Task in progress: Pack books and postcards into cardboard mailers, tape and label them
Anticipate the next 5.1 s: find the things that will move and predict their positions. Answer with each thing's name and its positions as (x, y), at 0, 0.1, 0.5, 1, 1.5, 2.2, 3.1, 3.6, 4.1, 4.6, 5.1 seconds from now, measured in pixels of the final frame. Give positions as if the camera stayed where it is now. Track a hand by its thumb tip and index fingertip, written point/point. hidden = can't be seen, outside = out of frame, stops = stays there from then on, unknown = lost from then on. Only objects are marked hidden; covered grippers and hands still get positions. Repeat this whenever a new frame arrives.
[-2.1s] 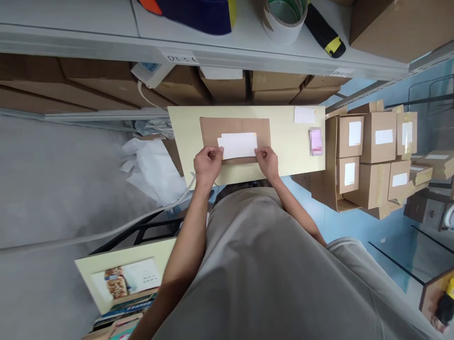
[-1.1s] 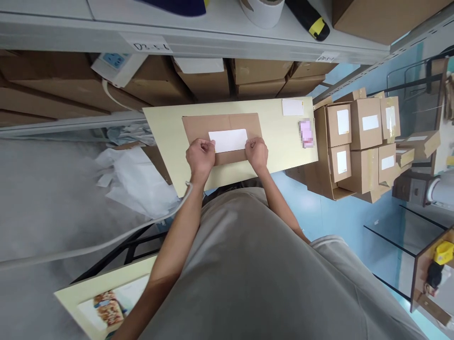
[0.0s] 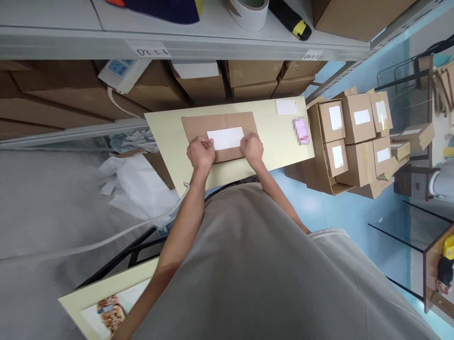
white shipping label: (226, 139) (226, 139) (227, 137) (225, 137) (223, 136) (225, 135) (224, 135) (223, 134) (221, 120) (282, 135) (331, 146)
brown cardboard mailer: (221, 137) (221, 137) (221, 137) (221, 137) (221, 137) (221, 137) (221, 137) (221, 137) (223, 135) (259, 163) (310, 164)
left hand: (210, 140)/(209, 145) (211, 140)/(209, 145) (211, 140)/(209, 144) (211, 139)/(211, 143) (210, 138)/(212, 142) (205, 142)/(202, 135) (209, 143)/(204, 132) (207, 157)/(199, 143) (205, 165)/(179, 149) (238, 163)/(232, 157) (294, 158)/(288, 145)
right hand: (245, 137)/(244, 141) (244, 137)/(245, 141) (242, 126)/(249, 136) (244, 141)/(240, 131) (225, 143)/(229, 128) (214, 152)/(207, 136) (217, 145)/(219, 131) (249, 143)/(255, 132) (259, 149)/(261, 138) (287, 163)/(288, 158) (327, 169)/(324, 169)

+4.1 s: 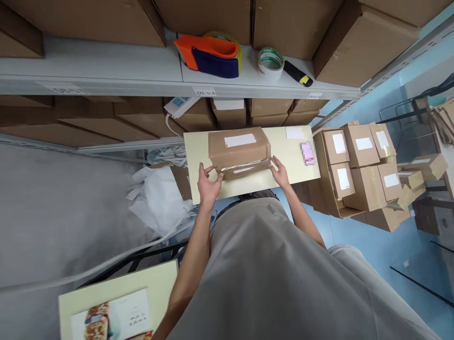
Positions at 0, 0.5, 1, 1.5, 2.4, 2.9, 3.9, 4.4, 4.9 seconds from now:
white shipping label: (240, 140) (289, 153) (334, 165) (376, 176) (366, 180) stops
brown cardboard mailer: (240, 151) (267, 176) (312, 178) (373, 178) (356, 180) stops
left hand: (222, 174)/(204, 161) (249, 175)/(245, 170) (298, 171)/(293, 160) (348, 170)/(351, 162) (329, 177)/(325, 167) (310, 187)/(305, 179) (129, 321)/(137, 302) outside unknown
right hand: (268, 164)/(271, 156) (292, 178)/(294, 174) (331, 186)/(328, 186) (369, 205)/(369, 208) (334, 201)/(337, 211) (313, 203)/(318, 214) (192, 266)/(199, 259) outside outside

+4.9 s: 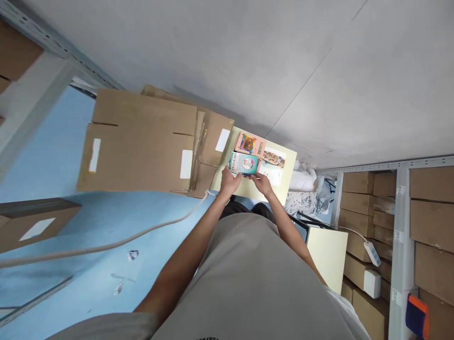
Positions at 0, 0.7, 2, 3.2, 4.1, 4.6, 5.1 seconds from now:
teal and white book: (244, 163) (247, 172) (269, 177) stops
pink book with colorful picture: hidden (246, 159) (247, 164) (325, 261) (356, 311) (362, 317) (364, 309)
right hand: (251, 175)/(250, 176) (250, 183)/(254, 184) (253, 160)/(254, 156) (324, 269)/(320, 262) (347, 309)/(342, 301) (361, 322)/(352, 308) (360, 313)/(354, 301)

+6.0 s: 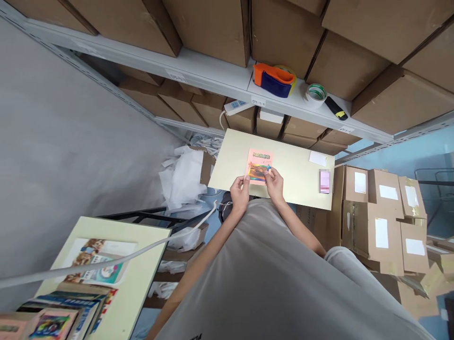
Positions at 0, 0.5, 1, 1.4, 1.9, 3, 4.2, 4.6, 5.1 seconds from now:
pink book with colorful picture: (260, 166) (256, 163) (258, 161) (262, 158) (257, 159) (235, 171) (236, 145) stops
left hand: (248, 176)/(249, 179) (258, 182)/(257, 175) (246, 171)/(247, 173) (261, 176)/(261, 172) (246, 168)/(246, 171) (245, 168)/(247, 162) (225, 160)/(221, 156) (182, 184)/(180, 183) (165, 189)/(161, 188)
right hand: (266, 169)/(264, 168) (258, 168)/(257, 168) (266, 165)/(265, 163) (262, 165)/(262, 164) (266, 165)/(265, 165) (238, 187)/(235, 188) (238, 151)/(241, 150) (195, 161)/(202, 161) (169, 183)/(169, 183)

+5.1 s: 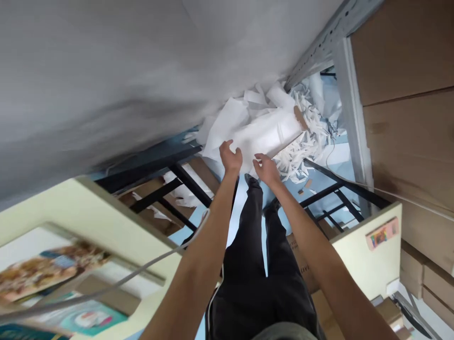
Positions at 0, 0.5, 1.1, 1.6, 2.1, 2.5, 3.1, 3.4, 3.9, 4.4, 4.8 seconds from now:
white foam wrapping sheet: (226, 126) (226, 126) (234, 114) (304, 181) (362, 261) (363, 263) (382, 291) (364, 279) (365, 270) (357, 268) (359, 265)
right hand: (253, 160)/(252, 157) (245, 159)/(243, 158) (248, 155)/(246, 155) (326, 200)/(318, 190) (376, 277)/(368, 265) (365, 272)/(358, 263) (391, 304)/(376, 299) (382, 303)/(369, 294) (372, 290)/(364, 282) (365, 269)/(366, 262) (376, 266)/(371, 261)

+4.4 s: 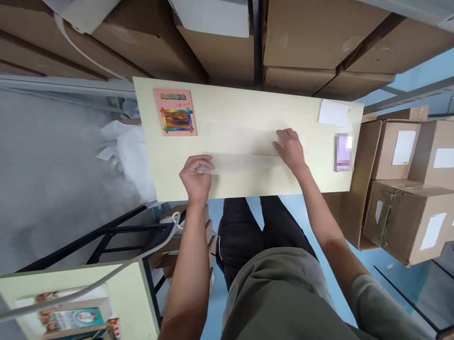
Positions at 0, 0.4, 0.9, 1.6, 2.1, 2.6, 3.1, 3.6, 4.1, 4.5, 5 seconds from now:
pink book with colorful picture: (176, 112) (176, 112) (176, 112) (170, 111) (166, 109) (242, 148) (240, 145) (243, 145) (244, 144) (244, 146) (257, 139)
white foam wrapping sheet: (243, 156) (248, 150) (251, 142) (256, 144) (256, 144) (256, 144) (256, 144) (256, 144) (266, 143) (268, 142) (278, 140)
left hand: (207, 169)/(212, 169) (210, 178)/(218, 173) (216, 159)/(214, 146) (189, 131)/(167, 118) (166, 123)/(166, 128) (232, 156)/(236, 159) (223, 155)/(220, 152) (221, 155)/(214, 150) (239, 153)/(244, 147) (238, 152)/(229, 147) (258, 151)/(254, 143)
right hand: (276, 141)/(275, 134) (279, 127)/(276, 127) (269, 143)/(280, 126) (232, 150)/(236, 131) (179, 135)/(180, 120) (253, 146)/(255, 146) (252, 140)/(252, 142) (255, 141)/(255, 142) (256, 142)/(255, 143) (254, 144)/(256, 151) (260, 152)/(253, 145)

